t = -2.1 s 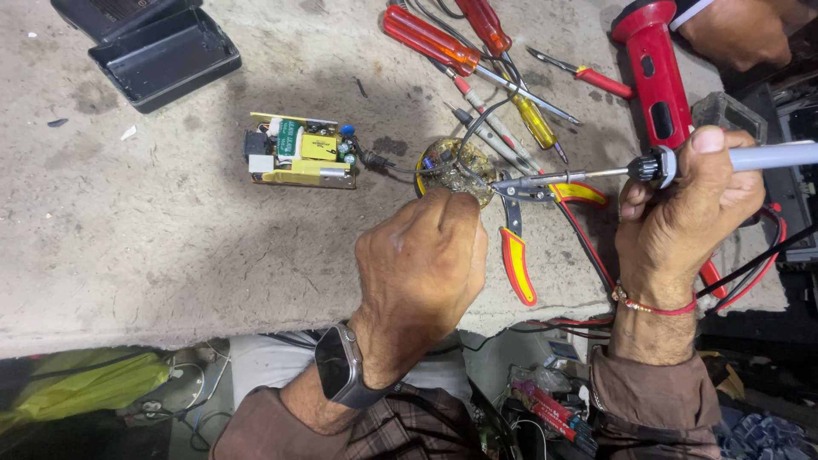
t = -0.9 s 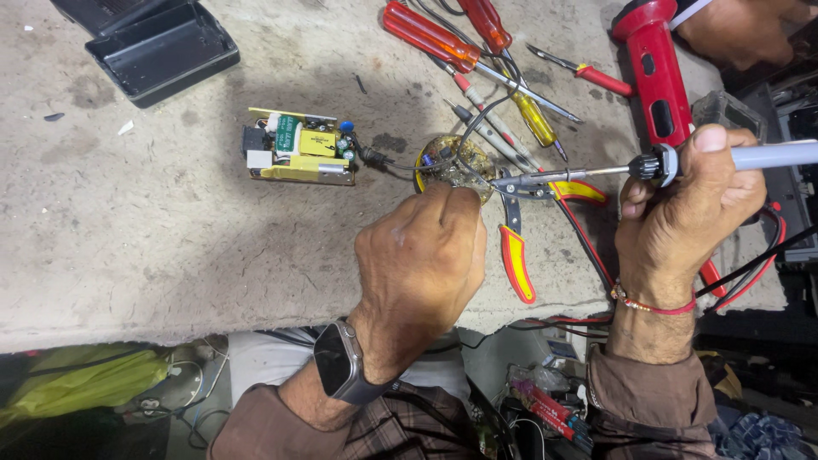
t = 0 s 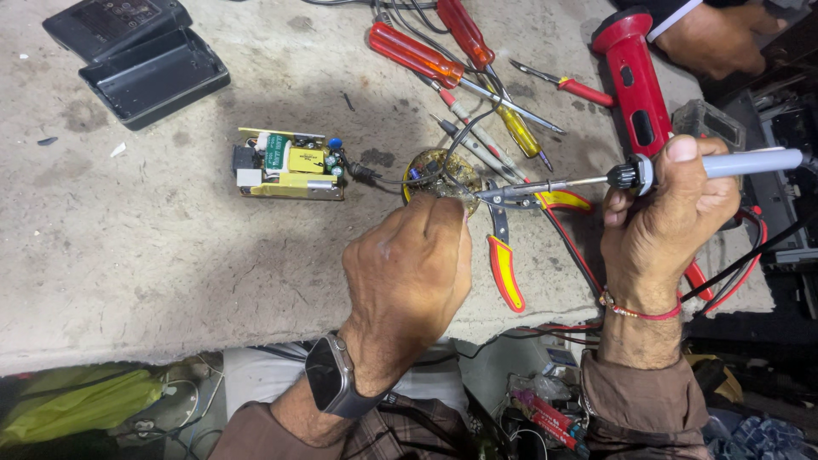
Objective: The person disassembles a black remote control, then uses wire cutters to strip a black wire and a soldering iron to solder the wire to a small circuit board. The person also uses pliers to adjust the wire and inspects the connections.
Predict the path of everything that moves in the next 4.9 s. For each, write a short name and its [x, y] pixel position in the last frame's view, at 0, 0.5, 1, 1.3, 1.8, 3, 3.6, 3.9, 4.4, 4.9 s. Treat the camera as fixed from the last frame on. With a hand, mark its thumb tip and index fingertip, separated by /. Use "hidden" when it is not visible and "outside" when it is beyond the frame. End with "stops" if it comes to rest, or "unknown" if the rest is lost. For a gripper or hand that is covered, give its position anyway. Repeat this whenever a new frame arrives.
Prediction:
grey-handled soldering iron: [635, 176] [636, 175] [650, 176] [641, 176] [637, 175] [742, 247] [500, 329] [662, 358] [782, 436] [753, 418]
small black solder spool: hidden hidden hidden hidden hidden [383, 241] [356, 234] [440, 237] [539, 197] [600, 173]
left hand: [461, 229]/[455, 223] [459, 232]/[456, 221] [452, 237]/[449, 229] [452, 238]/[450, 225] [453, 237]/[454, 213] [419, 240]/[395, 187] [383, 248]/[346, 188] [474, 253]/[455, 207] [653, 187]/[665, 177] [688, 255]/[738, 230]
right hand: [691, 142]/[669, 175] [695, 140]/[673, 174] [710, 140]/[683, 188] [700, 142]/[676, 184] [694, 145]/[674, 176] [810, 253]/[752, 252] [490, 350]/[515, 348] [632, 393]/[690, 368] outside/[811, 452] [807, 449]/[771, 436]

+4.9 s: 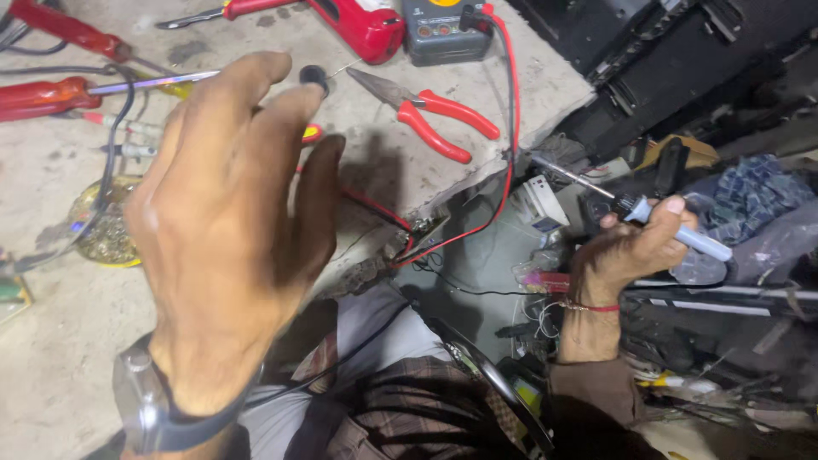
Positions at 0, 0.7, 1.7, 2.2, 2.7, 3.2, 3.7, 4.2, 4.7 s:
grey-handled soldering iron: [633, 208] [534, 181] [463, 229] stops
small yellow circuit board: [10, 291] [10, 291] outside outside outside outside [7, 279] stops
long black cable: [118, 128] [118, 128] [118, 128] [112, 205] [131, 207] [129, 204] [129, 188] [130, 190] [118, 213]
left hand: [313, 150]/[289, 103] outside outside outside outside outside [4, 325]/outside outside [4, 328]/outside
right hand: [688, 208]/[660, 213] [509, 219]/[498, 198] [134, 277]/[122, 274] [33, 285]/[24, 240] [61, 260]/[40, 219] [55, 262]/[45, 227] [47, 239]/[52, 220] [58, 239]/[45, 210] [50, 272]/[38, 227]

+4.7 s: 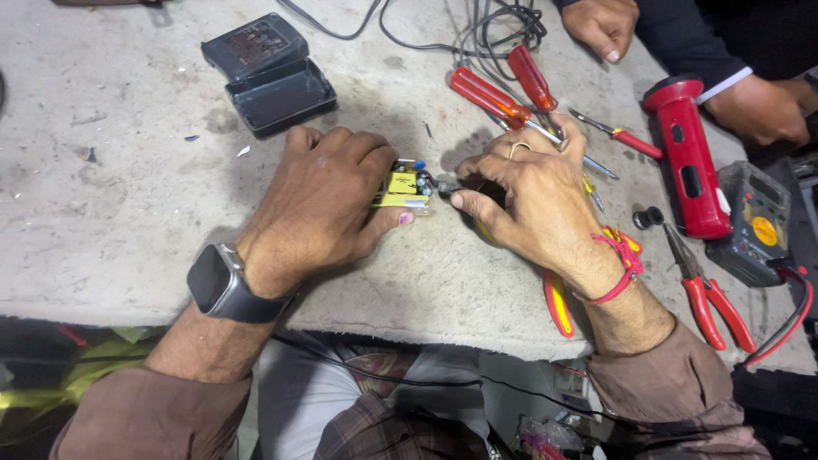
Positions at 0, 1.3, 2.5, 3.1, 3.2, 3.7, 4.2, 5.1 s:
small yellow circuit board: [400, 185] [407, 194] [410, 192] [416, 191] [419, 193] [395, 199] [431, 203] hidden
long black cable: [458, 188] [459, 185] [467, 176] [477, 178] [476, 176] [465, 182] [463, 183] [473, 182]
left hand: [403, 219]/[392, 160] [403, 229]/[406, 158] [405, 226]/[407, 156] [417, 190]/[411, 156] [422, 179]/[420, 154] [441, 178]/[437, 173] [439, 179]/[441, 172] [444, 177]/[434, 175]
right hand: [451, 208]/[464, 177] [464, 197]/[439, 185] [472, 187]/[466, 168] [492, 187]/[484, 178] [490, 186]/[483, 179] [483, 181]/[476, 176] [482, 188]/[481, 183] [486, 186]/[487, 177]

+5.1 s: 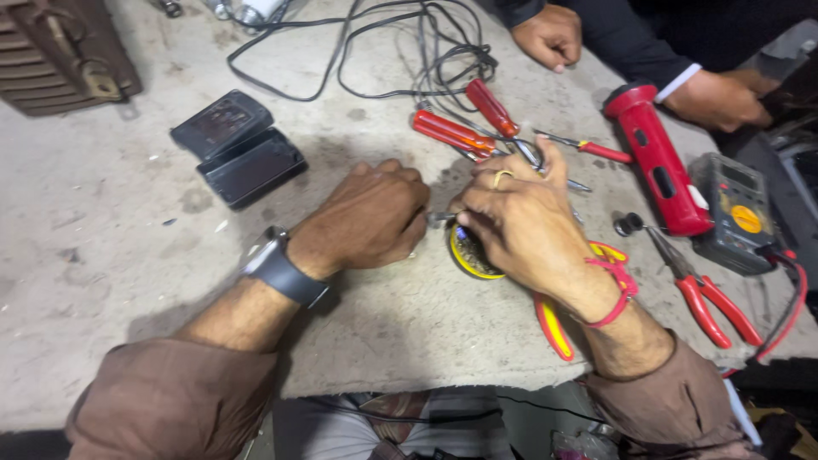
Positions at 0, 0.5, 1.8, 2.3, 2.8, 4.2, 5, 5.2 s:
long black cable: [450, 216] [449, 221] [495, 137] [504, 127] [486, 128] [492, 133] [487, 144] [484, 148]
left hand: [418, 218]/[410, 217] [418, 224]/[415, 220] [494, 131]/[494, 142] [473, 137]/[474, 139] [440, 129]/[444, 151] [464, 136]/[471, 146] [463, 150]/[464, 164] [464, 155]/[466, 167]
right hand: [460, 222]/[459, 212] [464, 190]/[487, 190] [518, 114]/[502, 125] [549, 100]/[541, 120] [527, 111]/[536, 128] [530, 112]/[536, 133] [514, 118]/[525, 142] [511, 122]/[524, 144]

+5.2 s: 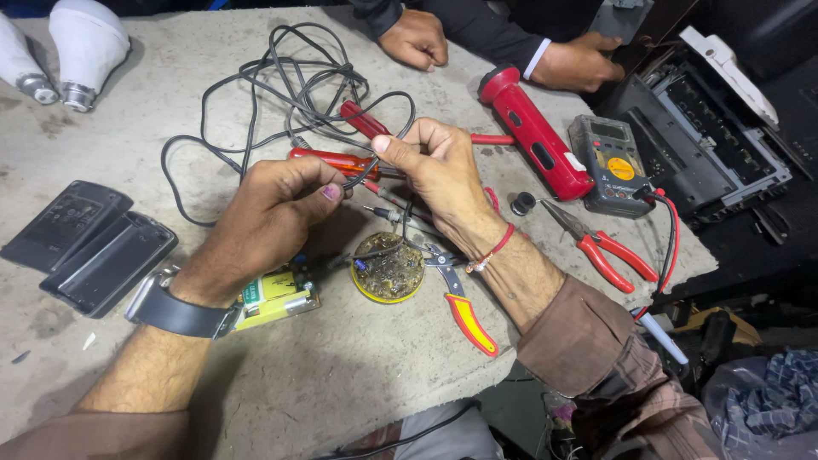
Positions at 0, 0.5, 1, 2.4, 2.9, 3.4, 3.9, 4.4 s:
long black cable: [360, 175] [371, 180] [378, 158] [351, 148] [355, 158] [347, 163] [243, 180] [246, 189]
left hand: [338, 190]/[346, 200] [360, 212]/[369, 208] [371, 227]/[376, 220] [322, 175]/[340, 161] [327, 179]/[347, 166] [327, 176]/[341, 173] [184, 156]/[182, 145] [238, 158]/[214, 167]
right hand: [380, 142]/[401, 160] [365, 150]/[391, 169] [358, 166]/[389, 184] [385, 129]/[402, 114] [379, 138]/[393, 155] [400, 163]/[398, 159] [426, 238]/[402, 228] [424, 254]/[402, 239]

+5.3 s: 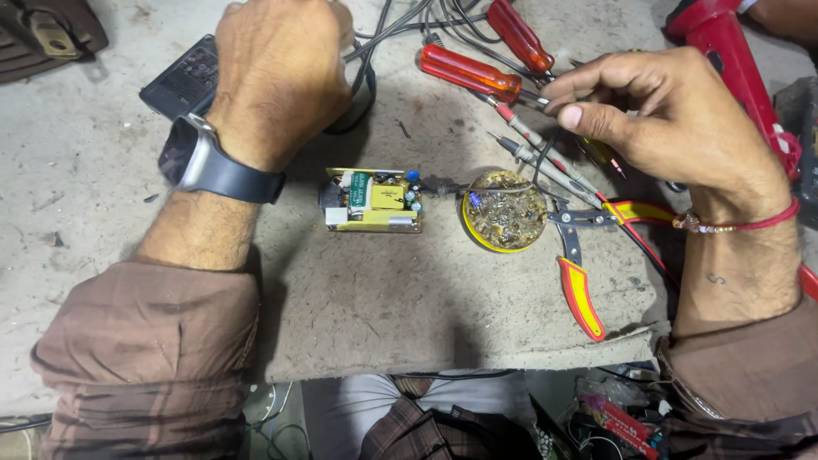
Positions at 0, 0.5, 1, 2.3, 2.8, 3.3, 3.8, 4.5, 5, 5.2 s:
long black cable: [381, 36] [425, 33] [449, 24] outside outside outside outside outside outside outside
red and yellow wire stripper: [573, 241] [573, 241] [573, 241] [530, 116] [526, 128] [530, 135] [524, 137] [505, 147] [620, 91] [617, 129]
left hand: [328, 50]/[340, 36] [402, 113]/[407, 106] [416, 64]/[405, 65] [473, 58]/[470, 70] [480, 75]/[480, 81] [487, 84]/[496, 84] [481, 77]/[460, 85] [462, 72]/[436, 84] [485, 53]/[482, 61] [495, 72]/[497, 80]
right hand: [562, 117]/[548, 92] [615, 98]/[621, 93] [583, 222]/[632, 128] [513, 180]/[521, 89] [514, 185]/[526, 129] [524, 183]/[530, 137] [514, 207]/[486, 127] [500, 201]/[493, 143] [589, 127]/[647, 63] [595, 86]/[649, 29]

